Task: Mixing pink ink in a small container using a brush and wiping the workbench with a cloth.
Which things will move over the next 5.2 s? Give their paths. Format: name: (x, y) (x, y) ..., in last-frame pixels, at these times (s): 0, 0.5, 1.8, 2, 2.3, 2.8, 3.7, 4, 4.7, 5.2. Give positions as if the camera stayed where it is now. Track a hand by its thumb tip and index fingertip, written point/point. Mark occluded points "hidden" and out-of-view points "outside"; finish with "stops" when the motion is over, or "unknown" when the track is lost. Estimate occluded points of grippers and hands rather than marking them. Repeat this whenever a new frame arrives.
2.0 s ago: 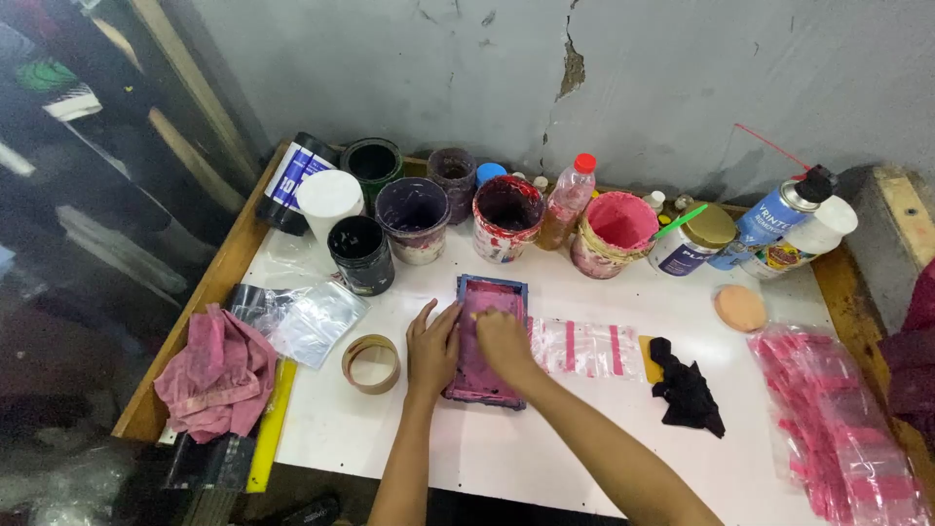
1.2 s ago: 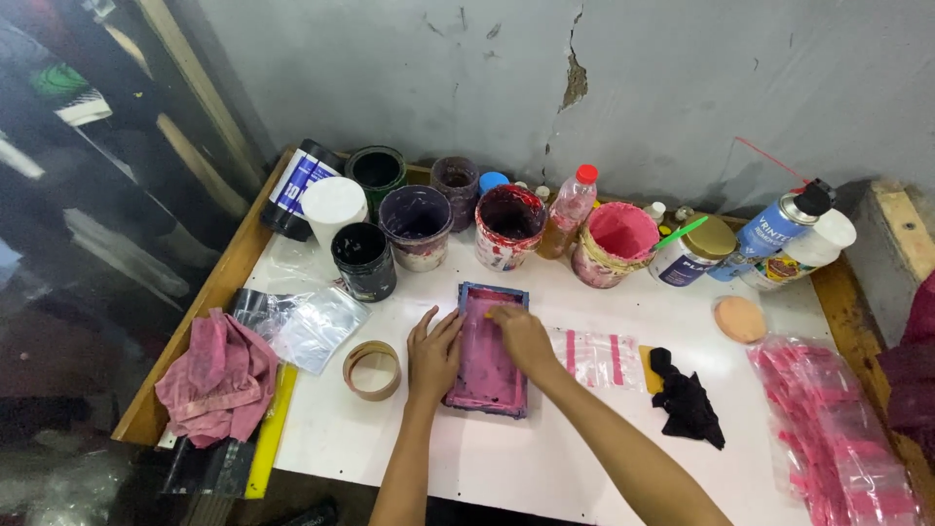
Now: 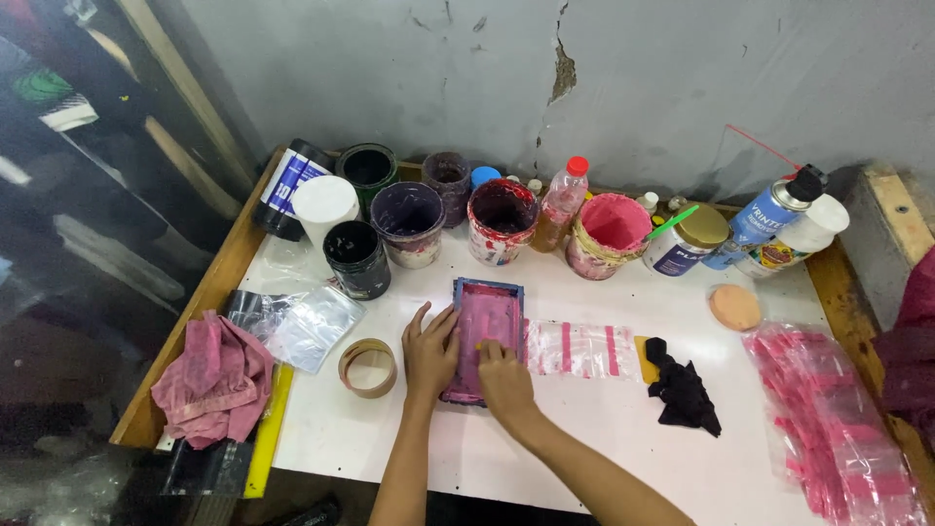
small yellow squeegee: (484, 346) (482, 368) (485, 307) (485, 298) (477, 299) (471, 322) (487, 310) (485, 352) (486, 397) (492, 395)
left hand: (457, 329)/(459, 308) (456, 329)/(459, 309) (453, 327)/(456, 309) (453, 327)/(456, 308) (452, 328)/(456, 309) (454, 326)/(457, 309) (454, 327)/(458, 308) (454, 328)/(458, 309) (451, 326)/(450, 310) (464, 338)/(444, 339)
right hand: (489, 361)/(485, 348) (491, 386)/(488, 372) (463, 321)/(475, 334) (489, 310)/(496, 320) (482, 315)/(488, 319) (484, 324)/(471, 325) (495, 314)/(485, 314) (497, 357)/(487, 358) (497, 397)/(500, 370) (612, 376)/(634, 352)

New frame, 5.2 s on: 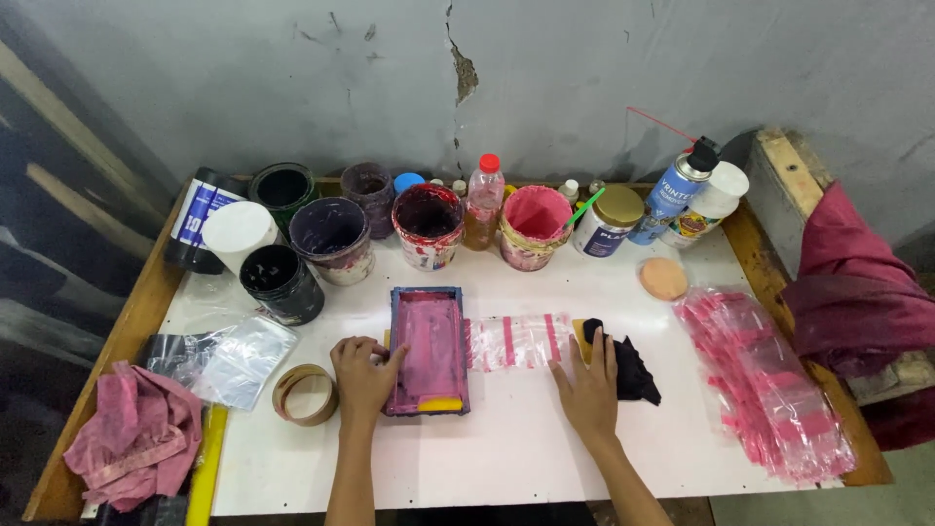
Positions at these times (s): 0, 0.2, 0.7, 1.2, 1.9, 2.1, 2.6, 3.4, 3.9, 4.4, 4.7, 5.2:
blue screen printing frame with pink ink: (428, 351) (428, 351) (427, 347) (425, 343) (414, 344) (389, 350) (314, 377) (310, 386) stops
small yellow squeegee: (440, 405) (440, 405) (440, 405) (427, 398) (413, 408) (393, 417) (324, 447) (305, 453) stops
left hand: (405, 350)/(386, 353) (409, 355)/(385, 356) (394, 352)/(387, 360) (393, 349)/(387, 356) (377, 347)/(371, 354) (350, 355)/(342, 360) (270, 392)/(260, 397) (264, 390)/(254, 396) (267, 382)/(244, 370) (431, 351)/(423, 340) (412, 329)/(405, 323) (418, 328)/(410, 329)
right hand: (553, 365)/(572, 339) (553, 362)/(567, 338) (556, 360)/(568, 340) (556, 361)/(568, 339) (562, 362)/(570, 335) (490, 395)/(488, 369) (356, 453)/(362, 406) (335, 470)/(342, 420) (344, 456)/(353, 404) (543, 347)/(547, 336) (575, 317)/(579, 314) (569, 322)/(571, 322)

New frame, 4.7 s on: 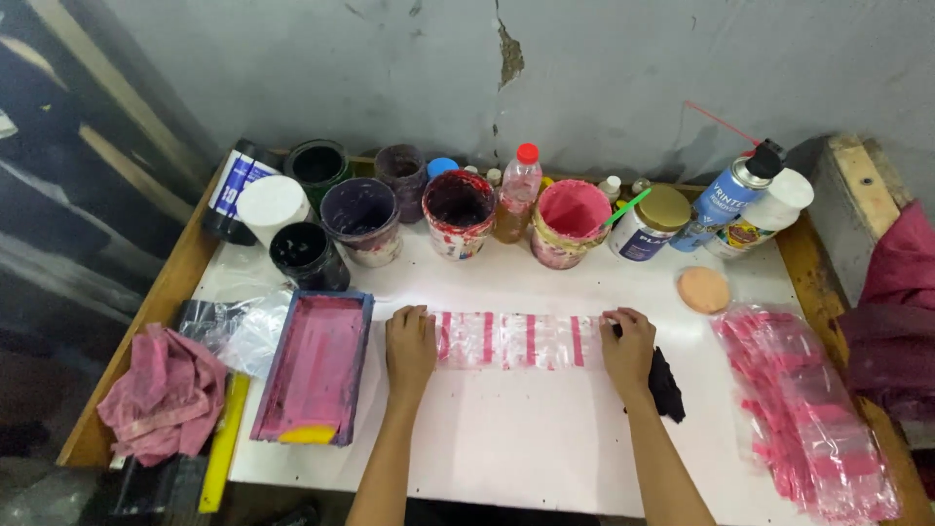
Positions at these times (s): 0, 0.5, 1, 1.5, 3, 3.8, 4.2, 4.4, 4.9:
clear plastic strip with pink stripes: (513, 340) (510, 340) (511, 336) (607, 333) (857, 391) (804, 384) stops
black cloth: (663, 383) (663, 383) (663, 383) (663, 383) (663, 383) (542, 307) (570, 312) (521, 282) (517, 271)
left hand: (431, 317)/(425, 310) (438, 317)/(430, 316) (434, 316)/(432, 316) (530, 285)/(521, 269) (766, 271)/(767, 259) (512, 328)/(510, 311) (461, 308)/(458, 294) (459, 305)/(459, 291) (444, 305)/(445, 290)
right hand: (601, 320)/(605, 318) (595, 325)/(597, 325) (601, 324)/(599, 324) (710, 367)/(715, 361) (907, 494)/outside (542, 336)/(537, 312) (574, 326)/(570, 314) (517, 311)/(515, 306) (504, 297)/(513, 274)

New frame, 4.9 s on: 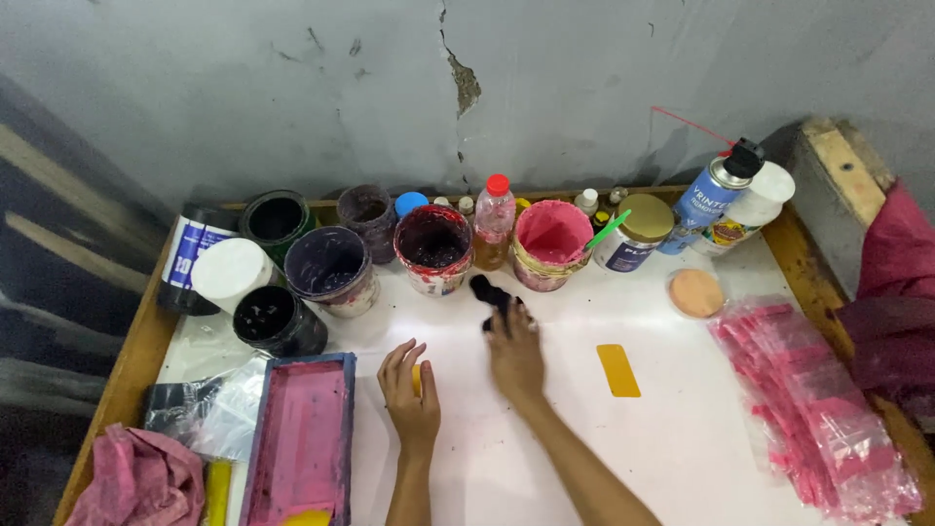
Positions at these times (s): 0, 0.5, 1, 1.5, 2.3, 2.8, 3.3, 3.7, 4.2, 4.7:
black cloth: (498, 304) (557, 310) (444, 420) (463, 397) (491, 452) (431, 417) (415, 335) (392, 316) (425, 343) (449, 407)
left hand: (424, 363)/(423, 347) (415, 366)/(415, 351) (408, 368)/(406, 352) (407, 370)/(406, 353) (398, 369)/(400, 353) (399, 370)/(402, 355) (427, 395)/(429, 377) (410, 398)/(412, 382) (422, 400)/(430, 385) (439, 417)/(446, 404)
right hand: (488, 335)/(494, 308) (567, 346)/(560, 321) (436, 467)/(424, 429) (450, 467)/(456, 411) (485, 456)/(478, 429) (419, 423)/(402, 403) (399, 330)/(395, 302) (382, 325)/(387, 304) (404, 331)/(402, 309) (415, 416)/(394, 402)

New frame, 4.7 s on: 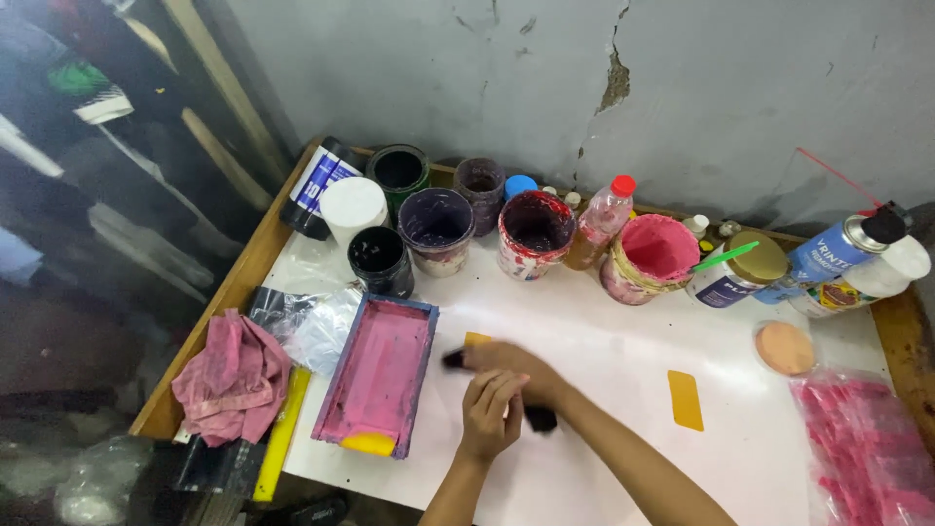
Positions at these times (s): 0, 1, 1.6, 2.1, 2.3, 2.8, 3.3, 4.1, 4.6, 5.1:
black cloth: (507, 386) (567, 359) (647, 445) (724, 477) (650, 446) (699, 463) (587, 377) (667, 384) (689, 470) (666, 452)
left hand: (513, 387)/(524, 377) (510, 375)/(513, 365) (514, 373)/(516, 363) (511, 372)/(512, 361) (508, 371)/(508, 358) (491, 364)/(488, 351) (490, 364)/(487, 350) (486, 364)/(483, 351) (490, 363)/(486, 348) (499, 365)/(498, 352)
right hand: (478, 383)/(460, 364) (558, 351)/(565, 318) (611, 425)/(654, 406) (728, 456)/(746, 429) (610, 423)/(661, 410) (699, 436)/(715, 409) (576, 358)/(571, 331) (652, 360)/(663, 334) (654, 448)/(692, 421) (659, 432)/(677, 409)

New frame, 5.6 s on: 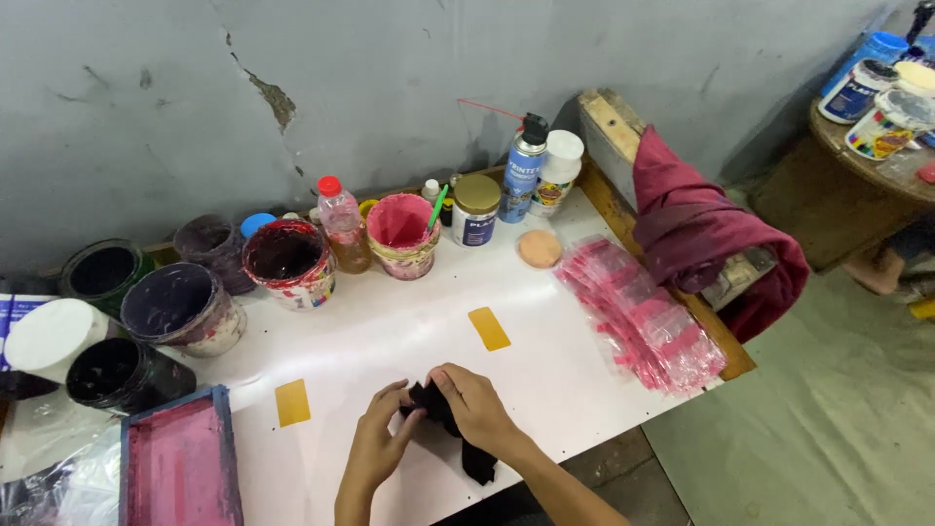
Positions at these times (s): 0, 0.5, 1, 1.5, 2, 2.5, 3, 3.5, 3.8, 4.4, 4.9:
black cloth: (447, 418) (453, 408) (413, 351) (416, 393) (400, 399) (428, 395) (429, 393) (467, 355) (388, 395) (498, 333) (555, 322)
left hand: (418, 412)/(418, 407) (415, 422)/(397, 436) (389, 384)/(366, 376) (397, 395)/(406, 408) (341, 395)/(332, 387) (377, 388)/(377, 379) (338, 399)/(333, 387) (338, 399)/(337, 389) (337, 400)/(335, 390) (344, 400)/(344, 391) (344, 401)/(344, 394)
right hand: (439, 371)/(428, 390) (471, 317)/(465, 335) (508, 274)/(488, 277) (424, 457)/(419, 408) (464, 379)/(464, 373) (443, 372)/(448, 363) (393, 416)/(372, 392) (436, 352)/(446, 321) (344, 418)/(331, 399) (462, 318)/(482, 288) (527, 312)/(535, 286)

